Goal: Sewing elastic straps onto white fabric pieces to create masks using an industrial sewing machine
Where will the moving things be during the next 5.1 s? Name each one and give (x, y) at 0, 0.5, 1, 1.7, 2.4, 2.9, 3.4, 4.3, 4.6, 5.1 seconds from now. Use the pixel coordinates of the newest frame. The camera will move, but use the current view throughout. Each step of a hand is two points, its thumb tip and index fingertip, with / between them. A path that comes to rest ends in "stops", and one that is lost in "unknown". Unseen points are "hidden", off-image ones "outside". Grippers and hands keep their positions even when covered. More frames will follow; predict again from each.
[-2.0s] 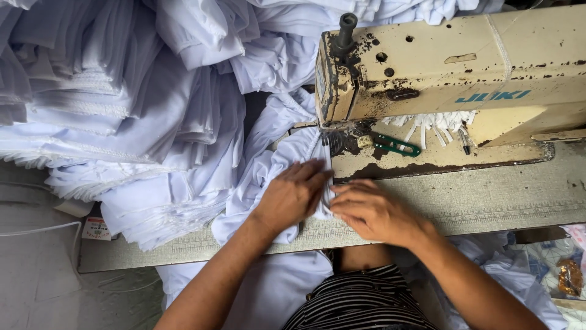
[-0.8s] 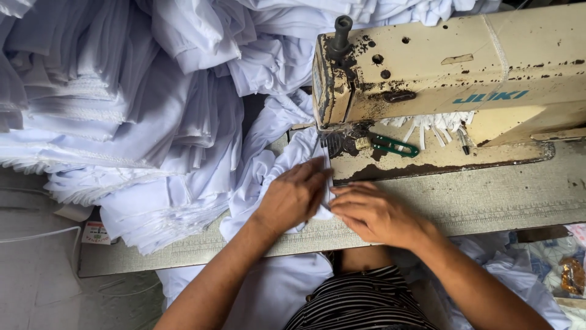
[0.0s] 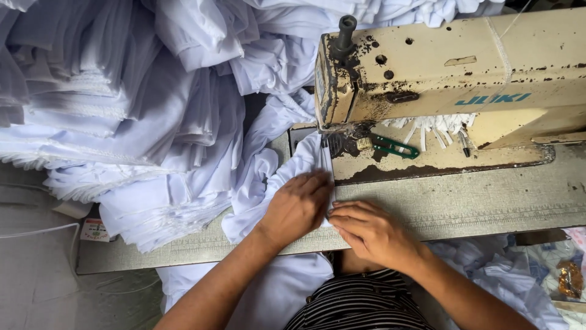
white fabric mask piece: (279, 182) (287, 154) (272, 186) stops
white fabric mask piece: hidden hidden (279, 281) (265, 287) (269, 290) (309, 279) (323, 266) (353, 257) (348, 211) (343, 202)
left hand: (328, 195)/(331, 190) (301, 145)/(300, 134) (250, 305)/(242, 298) (317, 294)/(302, 283) (209, 325)/outside outside outside/(403, 317) (336, 259)/(331, 246) (326, 168)/(325, 165) (311, 124)/(310, 124)
right hand: (338, 226)/(328, 220) (310, 189)/(303, 168) (324, 279)/(322, 254) (317, 310)/(307, 261) (337, 328)/(331, 320) (343, 329)/(322, 313) (375, 268)/(357, 277) (367, 260)/(379, 271) (355, 163)/(360, 161) (407, 127)/(412, 126)

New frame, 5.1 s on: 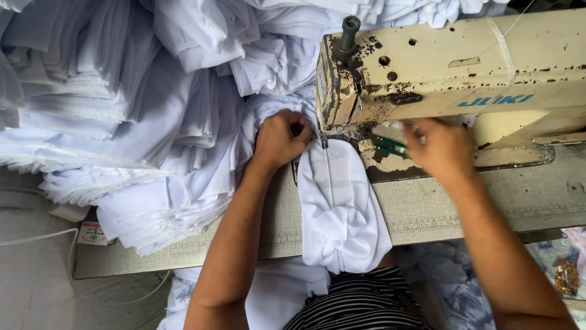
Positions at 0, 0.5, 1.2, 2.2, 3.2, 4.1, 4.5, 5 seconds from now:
white elastic strap: hidden (411, 150) (292, 227) (325, 234) (330, 175) (329, 174) hidden hidden
left hand: (309, 127)/(308, 126) (350, 201)/(344, 174) (204, 257)/(197, 253) (325, 233)/(326, 208) (316, 163)/(316, 156) (310, 152)/(317, 153) (337, 167)/(330, 141) (351, 173)/(334, 139)
right hand: (405, 129)/(410, 128) (408, 171)/(408, 175) (399, 199)/(399, 196) (328, 235)/(322, 226) (330, 157)/(330, 144) (344, 153)/(334, 154) (440, 152)/(449, 147) (569, 150)/(546, 138)

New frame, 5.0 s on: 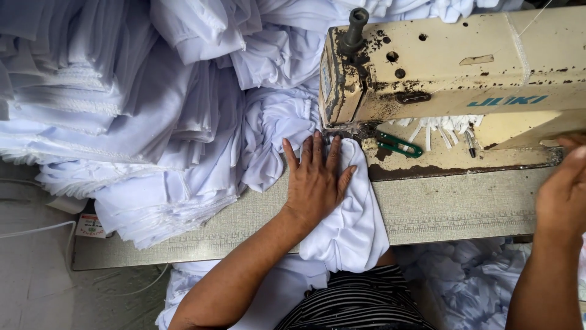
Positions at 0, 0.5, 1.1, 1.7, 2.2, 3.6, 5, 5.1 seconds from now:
white fabric mask piece: (348, 211) (322, 211) (324, 217) (316, 196) (285, 202) (290, 174) (288, 205) (289, 204)
green thread snips: (396, 144) (386, 135) (354, 145) (413, 149) stops
left hand: (356, 170)/(340, 134) (323, 161)/(325, 150) (330, 161)/(343, 149) (279, 245)/(285, 197) (330, 176)/(323, 168) (304, 159)/(315, 145) (337, 267)/(348, 246) (343, 257)/(348, 243)
right hand: (585, 152)/(561, 139) (390, 137)/(382, 132) (357, 143)/(379, 156) (356, 190)/(354, 175) (334, 255)/(339, 252) (340, 181)/(330, 180) (355, 245)/(339, 230) (355, 244)/(349, 204)

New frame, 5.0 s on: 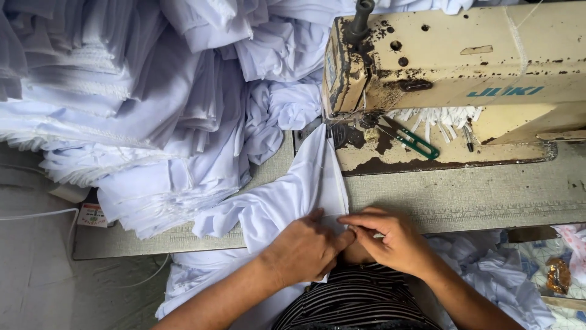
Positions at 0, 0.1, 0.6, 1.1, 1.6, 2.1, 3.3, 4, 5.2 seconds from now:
white fabric mask piece: (288, 197) (290, 196) (289, 195) (284, 167) (297, 156) (304, 182) (292, 167) (289, 171) (283, 173)
left hand: (337, 255)/(348, 234) (343, 245)/(347, 232) (348, 251)/(336, 240) (326, 180)/(334, 167) (297, 175)/(299, 163) (332, 162)/(322, 150) (319, 167)/(327, 158) (338, 203)/(324, 199) (329, 191)/(333, 182)
right hand: (355, 233)/(340, 218) (355, 232)/(349, 193) (350, 242)/(345, 236) (347, 204)/(334, 202) (330, 179)/(319, 162) (333, 233)/(334, 229) (341, 195)/(331, 193) (339, 242)/(329, 231) (340, 226)/(331, 220)

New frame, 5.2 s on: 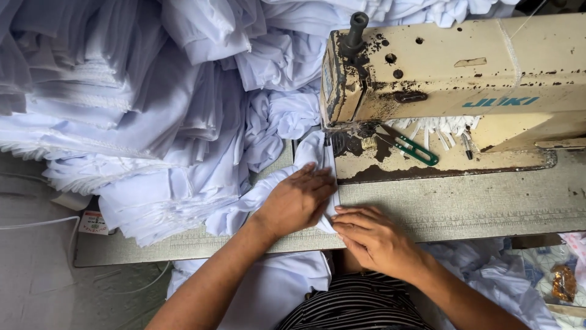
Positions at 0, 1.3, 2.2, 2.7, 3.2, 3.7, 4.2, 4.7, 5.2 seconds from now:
white fabric mask piece: (284, 182) (269, 173) stops
white fabric mask piece: hidden (258, 296) (280, 325) (279, 314) (340, 312) (311, 279) (350, 220) (342, 204) (346, 212)
left hand: (330, 200)/(334, 191) (315, 280)/(303, 269) outside (186, 311)/(182, 298) outside (335, 304)/(333, 246) (325, 173)/(326, 169) (317, 124)/(318, 122) (312, 182)/(316, 156)
right hand: (341, 234)/(332, 228) (313, 304)/(302, 255) outside (376, 312)/(361, 308) outside (367, 307)/(358, 274) (353, 169)/(359, 174) (411, 127)/(423, 127) (441, 132)/(451, 132)

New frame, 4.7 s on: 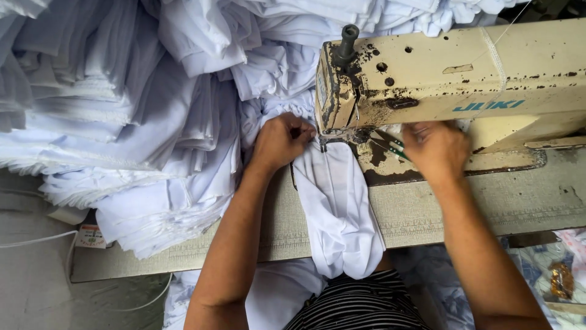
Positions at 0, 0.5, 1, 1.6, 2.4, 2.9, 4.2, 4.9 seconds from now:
white fabric mask piece: (337, 209) (340, 217) (335, 223) (331, 213) stops
white elastic strap: hidden (429, 134) (434, 151) (369, 217) (306, 219) (323, 248) (324, 174) (323, 175)
left hand: (310, 131)/(311, 128) (306, 188)/(309, 162) (323, 265)/(325, 245) (350, 255)/(366, 223) (206, 225)/(219, 223) (321, 240)/(329, 213) (315, 168)/(311, 158) (306, 158)/(313, 157)
right hand: (401, 131)/(413, 131) (431, 136)/(440, 135) (437, 170)/(445, 167) (387, 235)/(375, 230) (403, 193)/(398, 189) (327, 236)/(328, 228) (329, 162)/(334, 154) (338, 157)/(324, 155)

